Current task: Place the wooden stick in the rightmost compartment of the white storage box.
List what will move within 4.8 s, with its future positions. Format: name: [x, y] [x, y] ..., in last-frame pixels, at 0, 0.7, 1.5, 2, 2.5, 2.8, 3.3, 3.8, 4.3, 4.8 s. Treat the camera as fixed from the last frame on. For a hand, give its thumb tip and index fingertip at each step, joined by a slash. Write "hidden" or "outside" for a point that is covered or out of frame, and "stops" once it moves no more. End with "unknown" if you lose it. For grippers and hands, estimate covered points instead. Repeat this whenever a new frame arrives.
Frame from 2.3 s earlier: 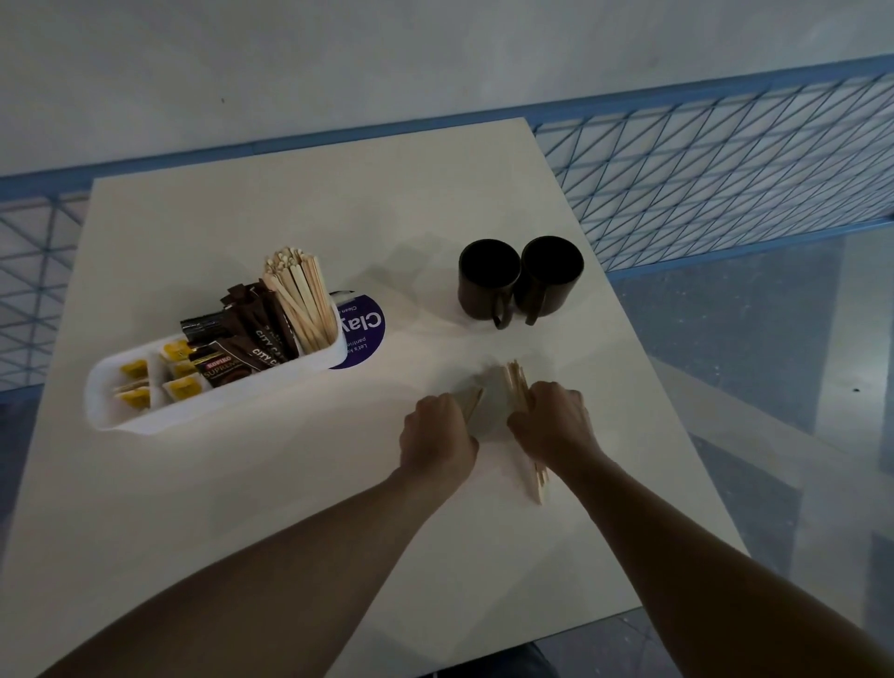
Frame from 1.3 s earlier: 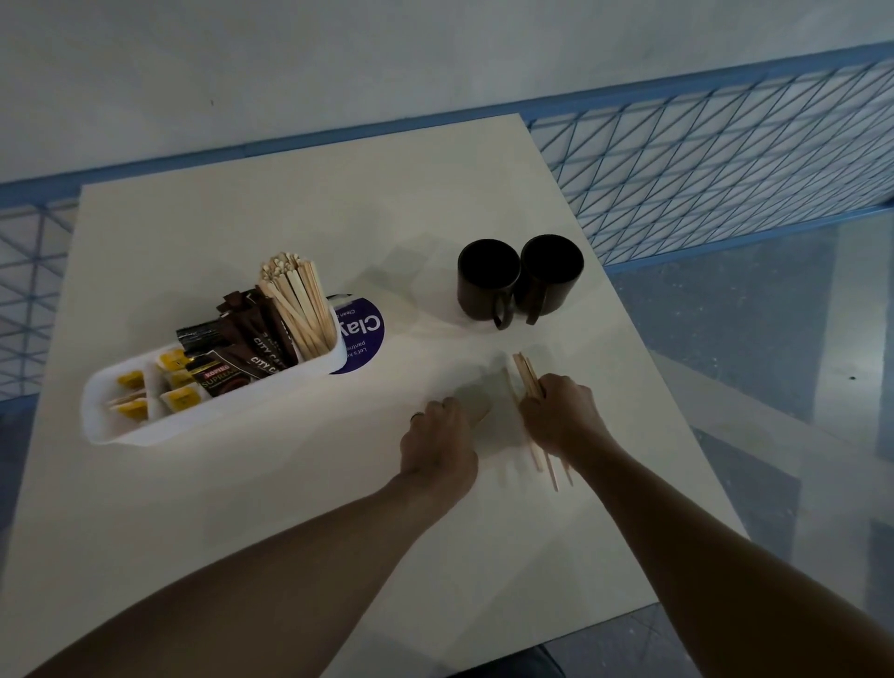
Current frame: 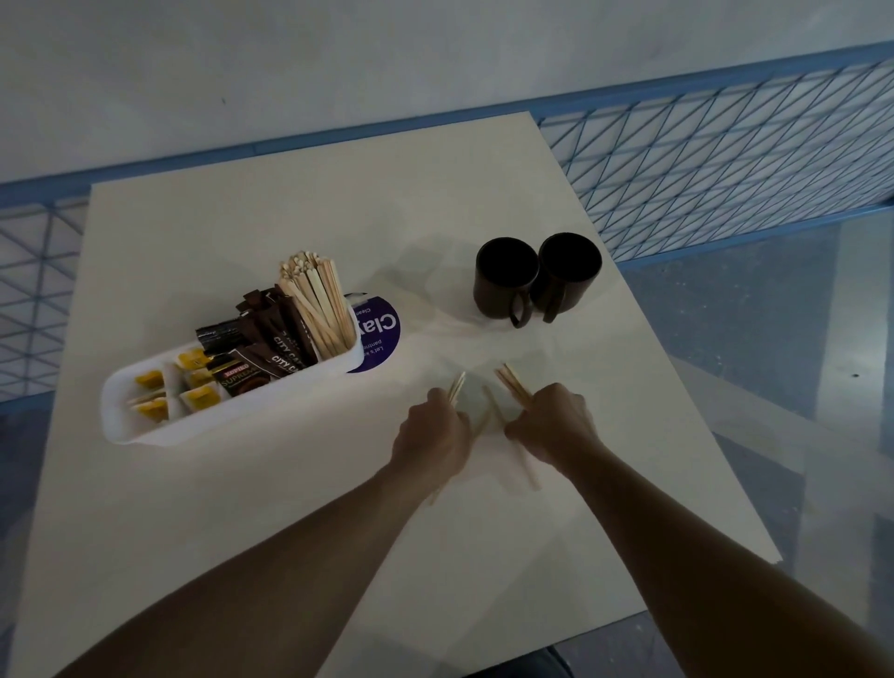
small bunch of wooden stir sticks: [448, 415] [465, 424] [492, 419] [501, 421] [465, 405] [408, 369] [272, 259] [284, 293] hidden hidden
bunch of wooden stir sticks: [536, 412] [550, 426] [583, 417] [582, 415] [540, 407] [483, 372] [355, 273] [330, 265] [331, 293] hidden
left hand: [456, 408]/[446, 412] [472, 439]/[454, 427] [492, 423]/[483, 417] [499, 432]/[488, 415] [470, 393]/[464, 410] [420, 358]/[430, 368] [280, 259]/[304, 253] [298, 280]/[305, 280] [298, 272]/[280, 249] [285, 286]/[259, 255]
right hand: [511, 431]/[526, 425] [510, 432]/[522, 434] [543, 393]/[554, 407] [544, 397]/[552, 409] [518, 359]/[505, 391] [469, 348]/[447, 358] [355, 262]/[329, 265] [328, 268]/[305, 263] [339, 291]/[322, 285] [334, 285]/[312, 214]

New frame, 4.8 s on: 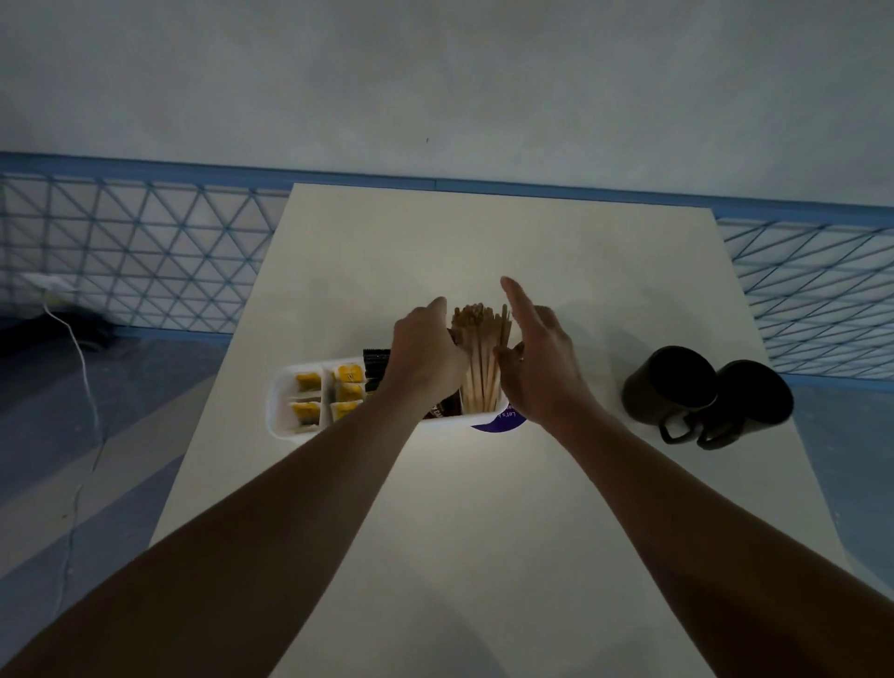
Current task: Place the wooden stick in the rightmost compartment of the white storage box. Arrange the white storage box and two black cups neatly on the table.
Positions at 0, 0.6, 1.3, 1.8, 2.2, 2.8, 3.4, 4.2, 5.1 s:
white storage box: [377, 391] [377, 391] [397, 398] [395, 395] [395, 363] [389, 249] [389, 206] [383, 211] [383, 211]
left hand: [463, 340]/[444, 301] [464, 326]/[461, 288] [346, 371]/[279, 320] [340, 449]/[309, 397] [338, 402]/[312, 355] [340, 267]/[313, 229] [347, 219]/[323, 186] [340, 221]/[291, 181] [562, 328]/[550, 316]
right hand: [504, 350]/[509, 280] [503, 347]/[476, 300] [444, 418]/[482, 343] [433, 436]/[472, 355] [436, 400]/[475, 330] [422, 272]/[464, 220] [419, 223]/[455, 182] [436, 245]/[485, 195] [613, 319]/[618, 314]

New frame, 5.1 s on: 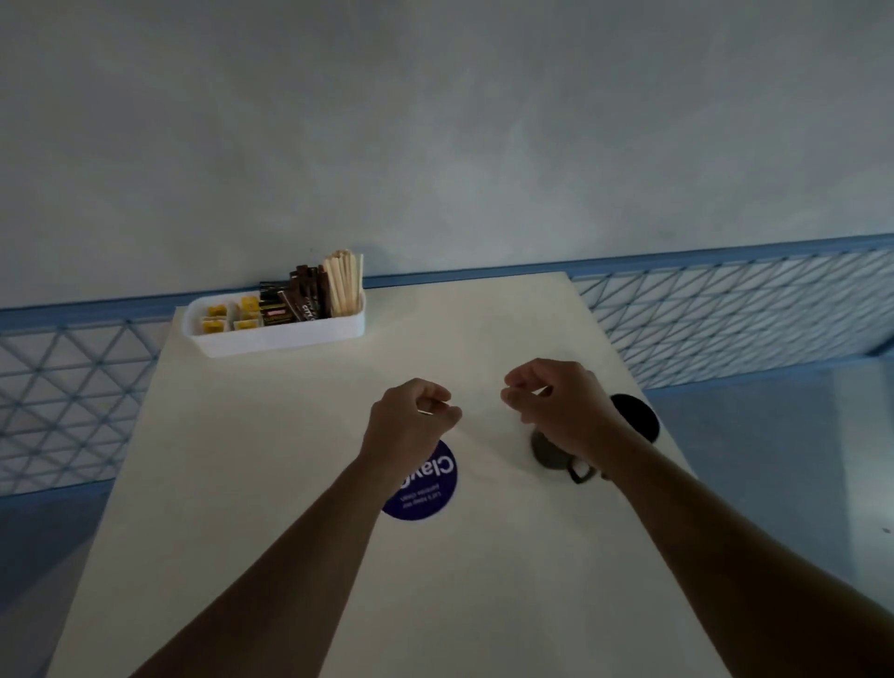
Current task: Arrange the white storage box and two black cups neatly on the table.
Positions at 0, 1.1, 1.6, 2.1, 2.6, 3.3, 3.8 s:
black cup: [557, 442] [566, 433] [528, 400] [422, 334] [390, 299] [400, 301] [401, 301]
black cup: [631, 424] [625, 434] [599, 405] [500, 333] [451, 297] stops
left hand: [461, 407]/[449, 397] [597, 457]/[610, 468] [547, 423]/[562, 437] [435, 351]/[450, 366] [398, 310]/[409, 320] [405, 311]/[415, 319] [400, 306]/[403, 317]
right hand: [502, 389]/[505, 383] [632, 455]/[611, 467] [616, 424]/[596, 438] [512, 346]/[501, 365] [459, 304]/[450, 320] [457, 302]/[447, 317] [461, 306]/[457, 314]

